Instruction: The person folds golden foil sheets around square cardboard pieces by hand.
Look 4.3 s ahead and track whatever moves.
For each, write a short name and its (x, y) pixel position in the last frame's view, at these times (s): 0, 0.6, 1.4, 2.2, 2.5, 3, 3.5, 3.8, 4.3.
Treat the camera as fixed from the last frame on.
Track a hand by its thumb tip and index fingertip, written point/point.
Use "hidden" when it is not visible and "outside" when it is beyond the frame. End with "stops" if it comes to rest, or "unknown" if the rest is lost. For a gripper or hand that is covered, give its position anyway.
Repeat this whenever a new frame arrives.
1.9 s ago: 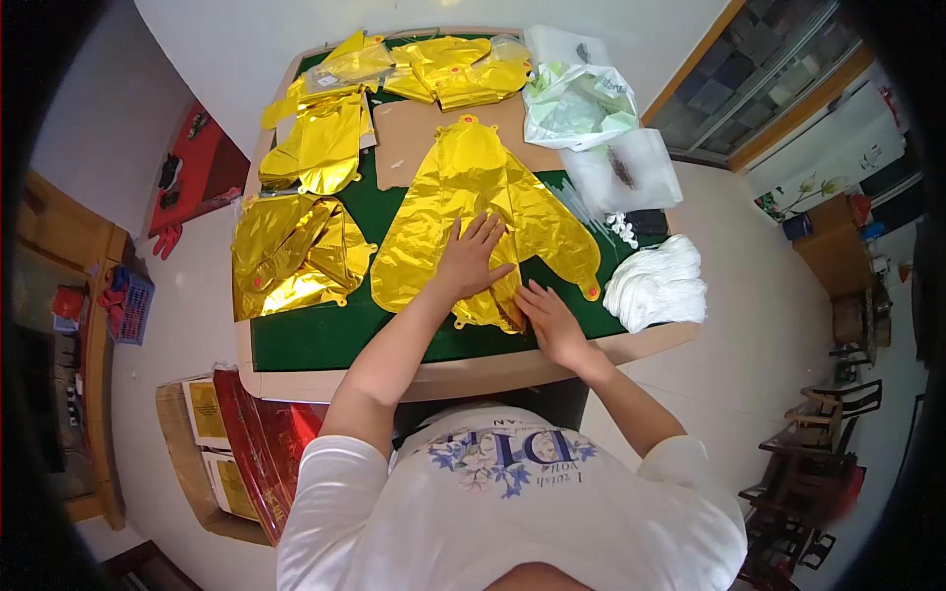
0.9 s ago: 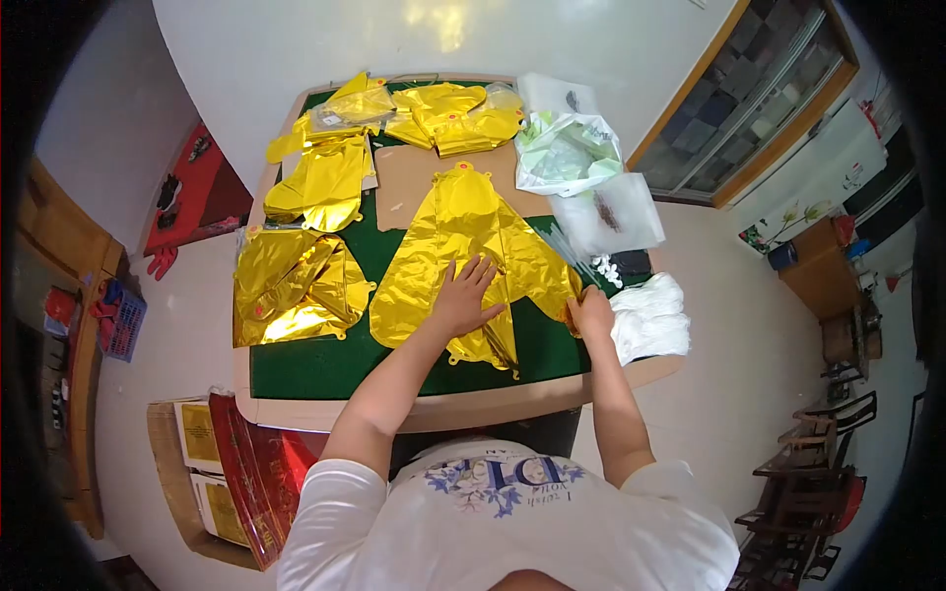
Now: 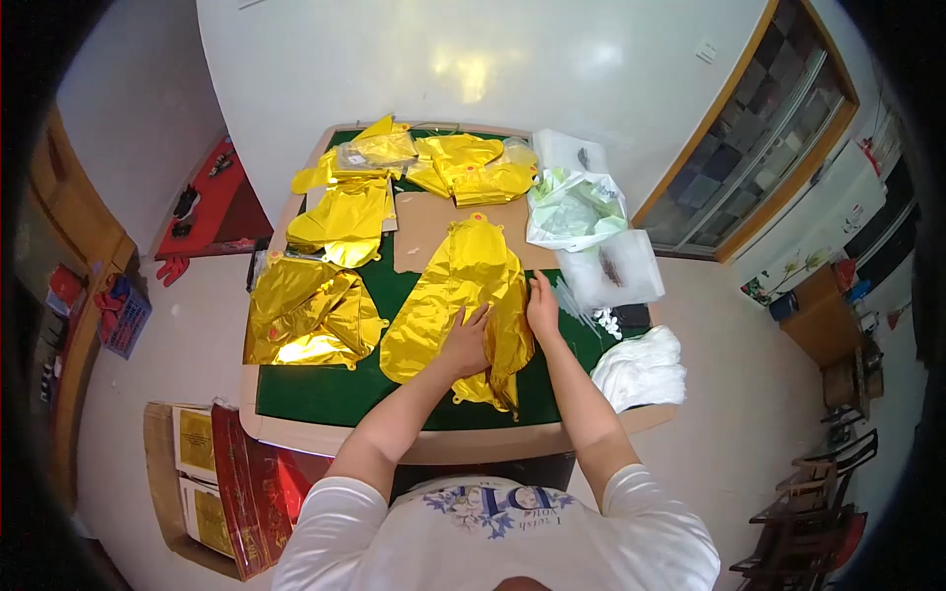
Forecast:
left hand: (500, 354)/(502, 317) (503, 356)/(505, 319) (488, 351)/(492, 324) (504, 347)/(505, 316) (507, 353)/(505, 311) (493, 339)/(496, 315) (491, 332)/(499, 305) (500, 348)/(501, 313) (507, 358)/(500, 318)
right hand: (533, 287)/(533, 269) (536, 320)/(535, 307) (488, 367)/(494, 335) (522, 318)/(518, 307) (498, 289)/(498, 267) (499, 294)/(501, 273) (539, 335)/(525, 315) (534, 356)/(516, 333) (529, 357)/(512, 337)

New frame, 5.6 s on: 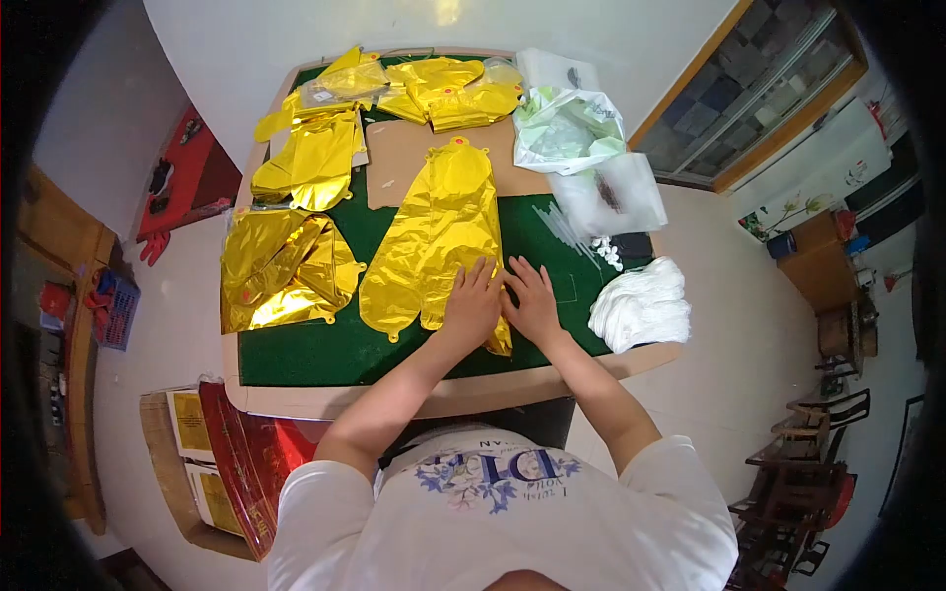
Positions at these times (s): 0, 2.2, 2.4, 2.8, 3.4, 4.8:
left hand: (496, 303)/(499, 275) (493, 302)/(487, 268) (493, 302)/(488, 268) (493, 302)/(488, 268) (492, 301)/(488, 267) (483, 290)/(481, 261)
right hand: (504, 293)/(503, 272) (489, 203)/(496, 181) (490, 196)/(496, 177) (491, 199)/(499, 174) (499, 250)/(508, 216) (493, 273)/(490, 247)

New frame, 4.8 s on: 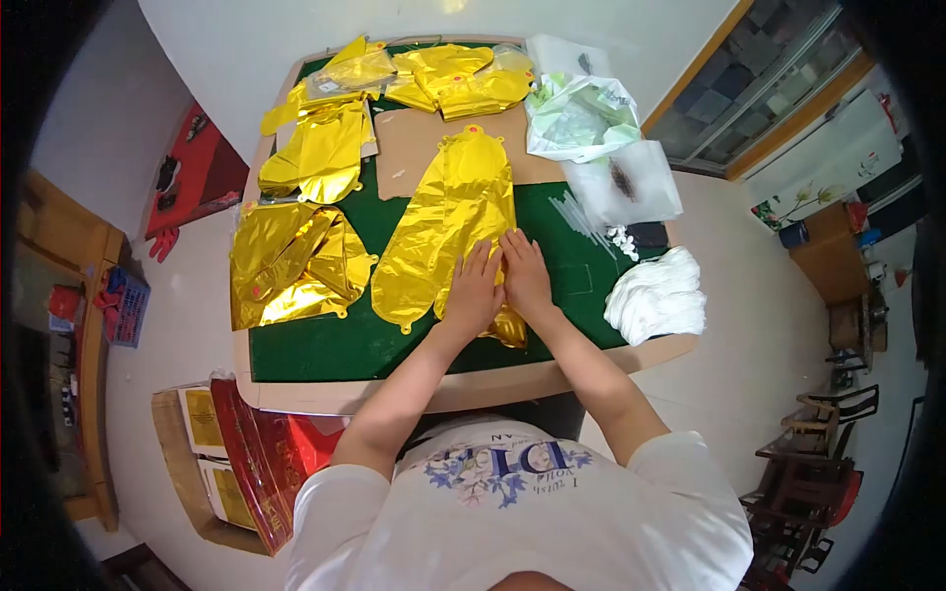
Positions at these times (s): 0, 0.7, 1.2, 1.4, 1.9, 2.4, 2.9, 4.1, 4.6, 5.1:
left hand: (497, 281)/(496, 252) (440, 259)/(416, 255) (405, 249)/(383, 248) (418, 241)/(407, 245) (491, 230)/(486, 242) (396, 234)/(395, 230) (451, 256)/(425, 244) (457, 218)/(461, 195) (505, 201)/(515, 180) (515, 195)/(518, 173)

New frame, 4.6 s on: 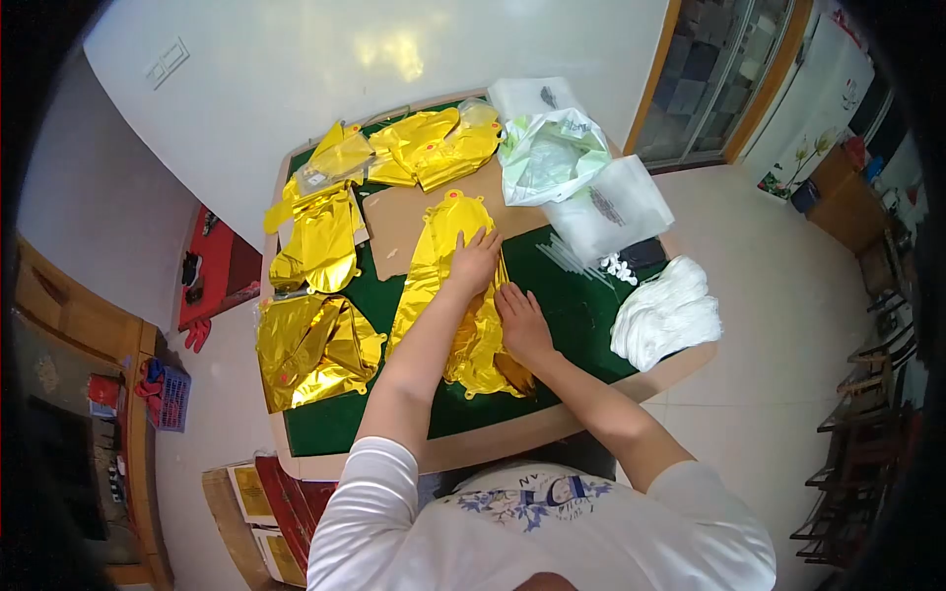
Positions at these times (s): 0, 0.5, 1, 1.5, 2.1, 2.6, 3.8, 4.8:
left hand: (493, 259)/(499, 236) (501, 250)/(501, 228) (439, 274)/(434, 258) (410, 325)/(390, 323) (454, 322)/(425, 312) (456, 310)/(455, 306) (476, 327)/(469, 308) (495, 340)/(487, 318)

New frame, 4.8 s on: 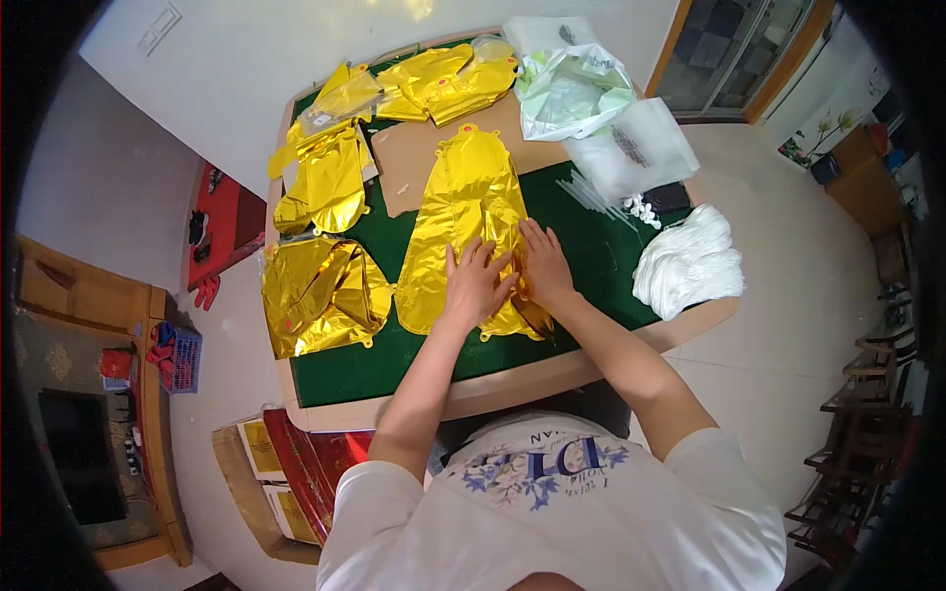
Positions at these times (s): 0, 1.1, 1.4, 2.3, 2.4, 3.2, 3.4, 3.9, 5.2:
left hand: (513, 279)/(504, 255) (513, 285)/(497, 247) (507, 261)/(495, 226) (503, 223)/(493, 189) (512, 214)/(511, 183) (525, 187)/(514, 159) (481, 188)/(463, 168) (426, 244)/(398, 242) (438, 240)/(440, 227)

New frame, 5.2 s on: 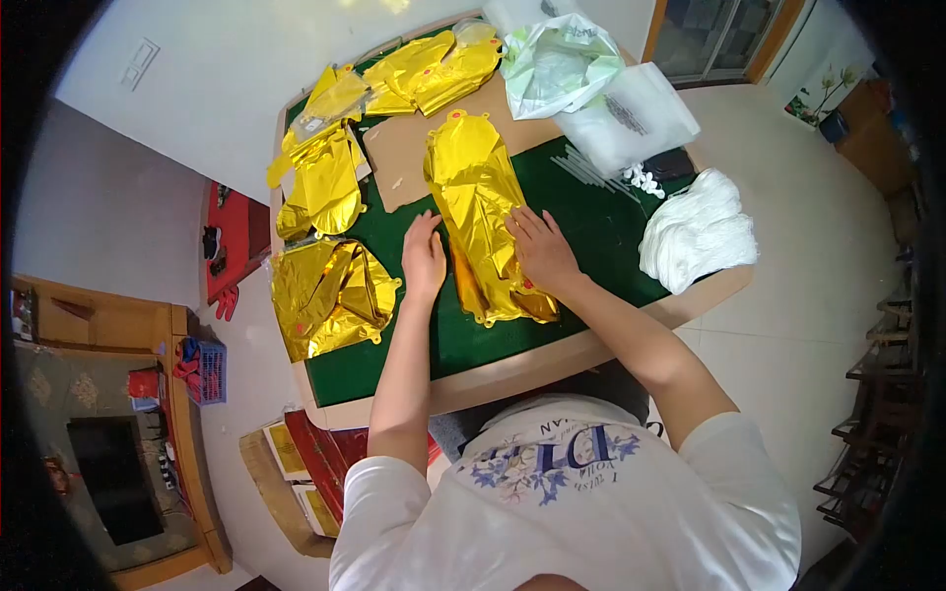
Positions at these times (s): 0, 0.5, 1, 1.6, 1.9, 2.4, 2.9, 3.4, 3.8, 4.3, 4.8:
left hand: (434, 230)/(436, 217) (437, 200)/(418, 185) (444, 200)/(444, 195) (491, 300)/(477, 266) (490, 276)/(486, 275) (492, 271)/(489, 242) (491, 307)/(487, 255) (462, 289)/(451, 258) (472, 283)/(464, 253) (511, 285)/(504, 255) (505, 277)/(508, 248)

